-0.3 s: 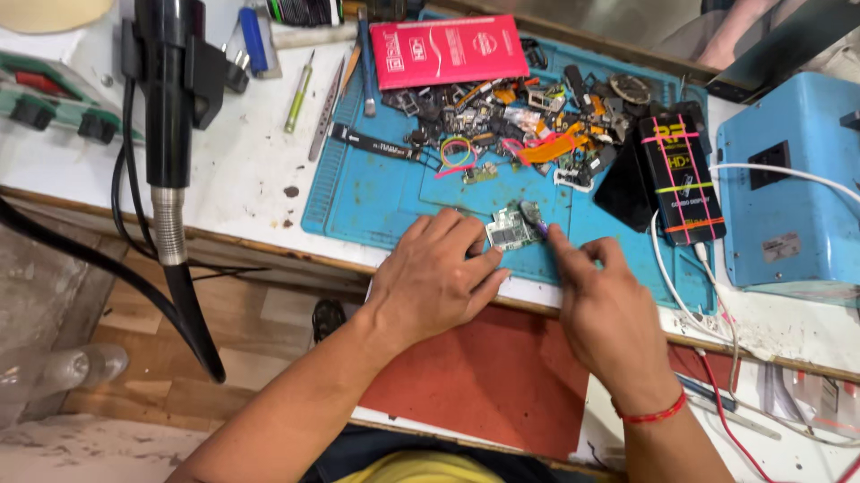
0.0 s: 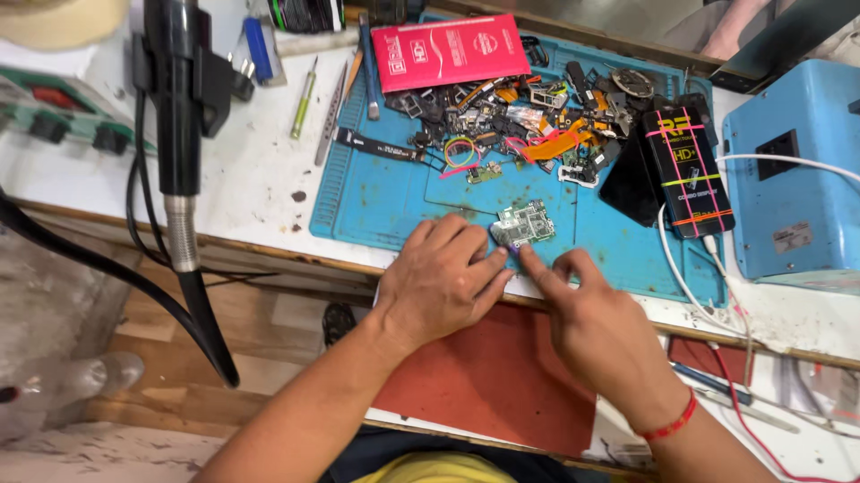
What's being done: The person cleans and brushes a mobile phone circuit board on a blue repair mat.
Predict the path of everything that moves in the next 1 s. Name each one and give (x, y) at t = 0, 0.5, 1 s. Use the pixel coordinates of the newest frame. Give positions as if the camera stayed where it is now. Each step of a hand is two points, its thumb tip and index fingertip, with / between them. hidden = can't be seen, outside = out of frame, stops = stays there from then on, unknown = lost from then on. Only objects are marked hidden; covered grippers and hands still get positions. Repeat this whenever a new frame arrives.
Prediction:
purple-handled cleaning brush: (511, 247) (510, 239) (531, 204)
right hand: (569, 293)/(531, 239) (568, 288)/(531, 227) (578, 261)/(533, 211)

